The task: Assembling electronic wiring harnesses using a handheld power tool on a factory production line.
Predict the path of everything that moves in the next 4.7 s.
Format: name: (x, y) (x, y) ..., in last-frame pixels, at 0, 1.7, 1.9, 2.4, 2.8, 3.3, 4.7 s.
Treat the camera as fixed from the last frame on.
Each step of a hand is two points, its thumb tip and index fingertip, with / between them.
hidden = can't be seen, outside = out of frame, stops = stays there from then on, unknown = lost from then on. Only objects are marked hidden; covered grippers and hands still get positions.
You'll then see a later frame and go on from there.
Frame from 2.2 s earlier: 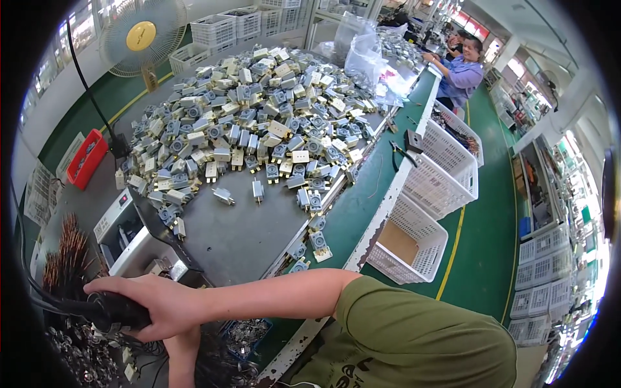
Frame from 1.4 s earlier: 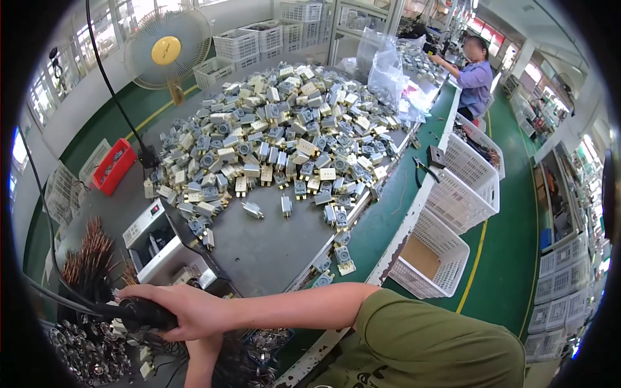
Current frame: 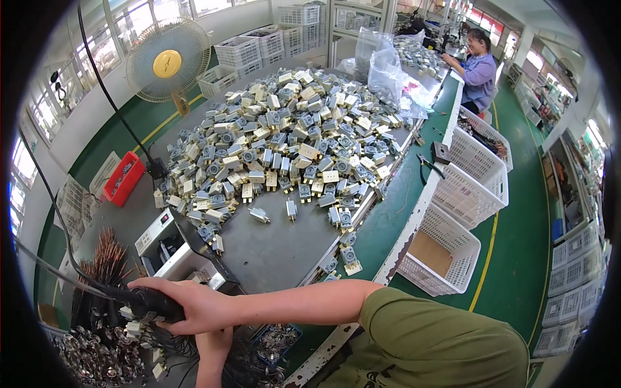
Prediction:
black electric screwdriver: (153, 304) (176, 256) (174, 255) (164, 267) (150, 268) (174, 264) (191, 257)
thermostat assembly with metal disc and lead: hidden (210, 324) (210, 324) (210, 324) (210, 324) (210, 324) (219, 315)
left hand: (227, 317)/(215, 304) (281, 345)/(281, 341) (282, 346)/(283, 341) (283, 346)/(282, 341) (280, 344)/(279, 340) (282, 351)/(281, 343) (236, 319)/(228, 318)
right hand: (167, 328)/(130, 278) (150, 269)/(150, 190) (149, 271)/(149, 192) (145, 277)/(137, 246) (143, 296)/(121, 244) (157, 286)/(146, 209) (174, 305)/(158, 277)

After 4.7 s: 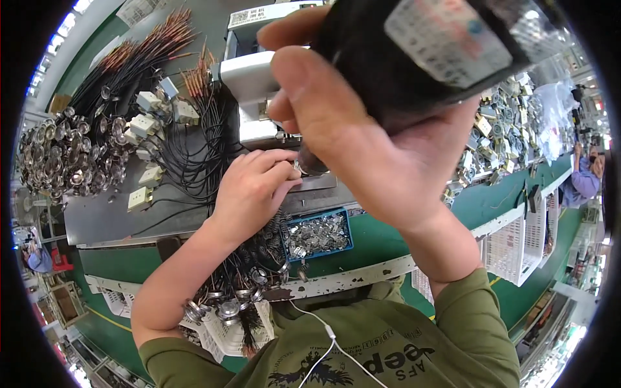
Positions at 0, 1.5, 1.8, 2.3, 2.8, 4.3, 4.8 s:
black electric screwdriver: (403, 63) (389, 82) (377, 78) (278, 61) (250, 75) (356, 20) (356, 20)
thermostat assembly with metal disc and lead: (299, 169) (311, 171) (316, 172) hidden hidden hidden hidden
left hand: (296, 181)/(288, 175) (307, 182)/(311, 162) (302, 183)/(306, 164) (273, 184)/(277, 162) (279, 176)/(283, 154) (165, 178)/(176, 150) (181, 179)/(192, 152)
right hand: (269, 110)/(289, 45) (301, 94)/(305, 57) (281, 102)/(289, 64) (258, 134)/(327, 16) (256, 141)/(293, 1) (568, 205)/(565, 201) (565, 210)/(564, 205)

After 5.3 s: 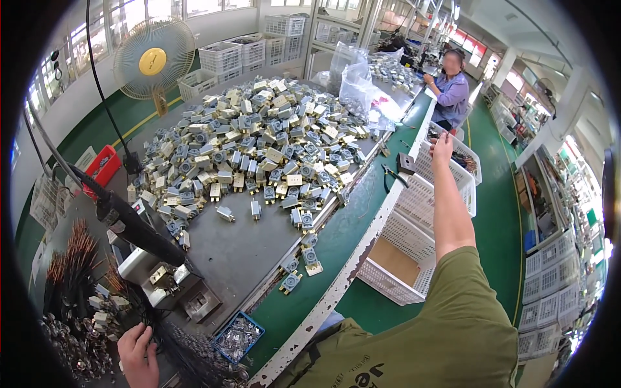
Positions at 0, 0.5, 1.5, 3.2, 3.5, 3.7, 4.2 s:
thin black wire sleeve: hidden hidden hidden hidden (499, 67) (437, 192) (405, 205)
left hand: (150, 350)/(145, 332) (154, 352)/(148, 332) (154, 352)/(148, 331) outside (140, 373)/(122, 343) (139, 368)/(123, 344) (146, 371)/(141, 350)
right hand: (444, 131)/(440, 129) (441, 130)/(438, 125) (196, 264)/(177, 251) (215, 281)/(201, 262) (438, 83)/(452, 76) (434, 182)/(438, 178) (394, 203)/(394, 198)

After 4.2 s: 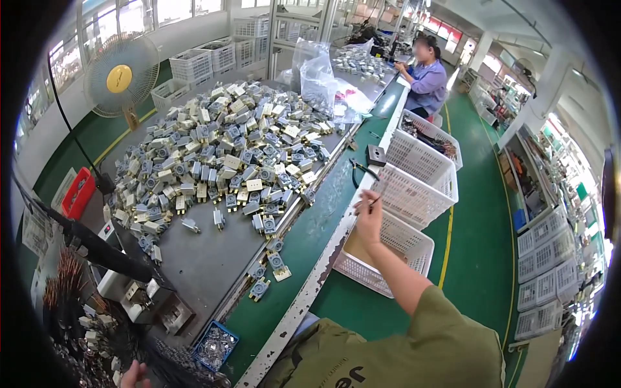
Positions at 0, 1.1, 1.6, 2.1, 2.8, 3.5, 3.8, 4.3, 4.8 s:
black-sleeved lead with round metal disc: hidden hidden hidden hidden hidden (196, 366) (209, 372) (214, 356) (214, 352)
right hand: (365, 198)/(365, 193) (204, 353)/(165, 329) (201, 286)/(181, 262) (208, 324)/(188, 326) (209, 351)/(196, 354) (197, 377)/(204, 370) (182, 357)/(181, 361) (203, 347)/(184, 336) (217, 342)/(196, 334)

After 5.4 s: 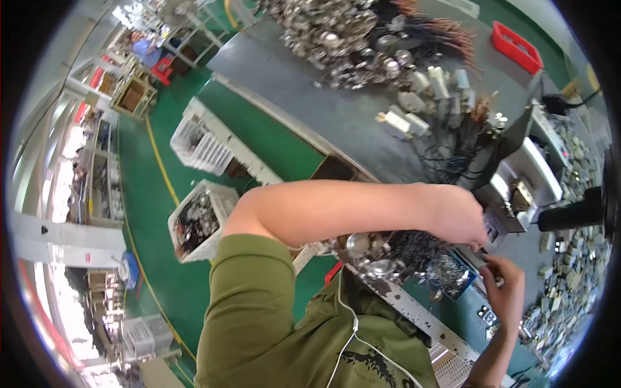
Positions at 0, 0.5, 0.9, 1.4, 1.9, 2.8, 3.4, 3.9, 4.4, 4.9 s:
black-sleeved lead with round metal disc: (492, 270) (495, 269) (502, 251) (476, 267) (473, 261) (475, 263) (475, 263) (475, 263) (466, 266) (472, 273)
gray thermostat body with brass terminals: (545, 242) (545, 242) (545, 242) (545, 242) (545, 242) (535, 248) (494, 243) (489, 227) (495, 234) (495, 234)
left hand: (467, 261)/(465, 252) (470, 254)/(467, 244) (474, 232)/(472, 226) (454, 253)/(455, 247) (459, 215)/(462, 207) (463, 210)/(466, 202) (470, 179)/(486, 173) (467, 186)/(477, 183) (483, 232)/(490, 228) (481, 231)/(486, 228)
right hand: (482, 280)/(487, 267) (487, 277)/(495, 261) (493, 255)/(490, 238) (472, 277)/(478, 257) (546, 258)/(556, 248) (528, 257)/(544, 241) (485, 256)/(495, 234) (478, 249)/(489, 234) (456, 275)/(461, 262) (462, 279)/(472, 260)

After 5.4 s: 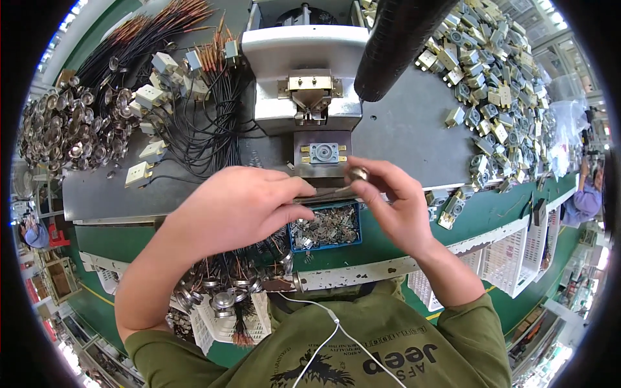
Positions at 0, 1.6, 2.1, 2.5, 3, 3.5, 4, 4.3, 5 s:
black electric screwdriver: (398, 41) (398, 41) (467, 21) (439, 18) (395, 4) (456, 66) (454, 74) (443, 73) (488, 104)
black-sleeved lead with round metal disc: (358, 176) (321, 154) (318, 158) (315, 155) (314, 158) (311, 158) (305, 161) (302, 165) (290, 163)
left hand: (303, 213)/(307, 189) (312, 165)/(320, 142) (314, 169)/(321, 146) (317, 167)/(319, 146) (312, 169)/(317, 146) (316, 167)/(320, 143) (315, 165)/(319, 142) (316, 166)/(320, 145) (312, 234)/(311, 232)

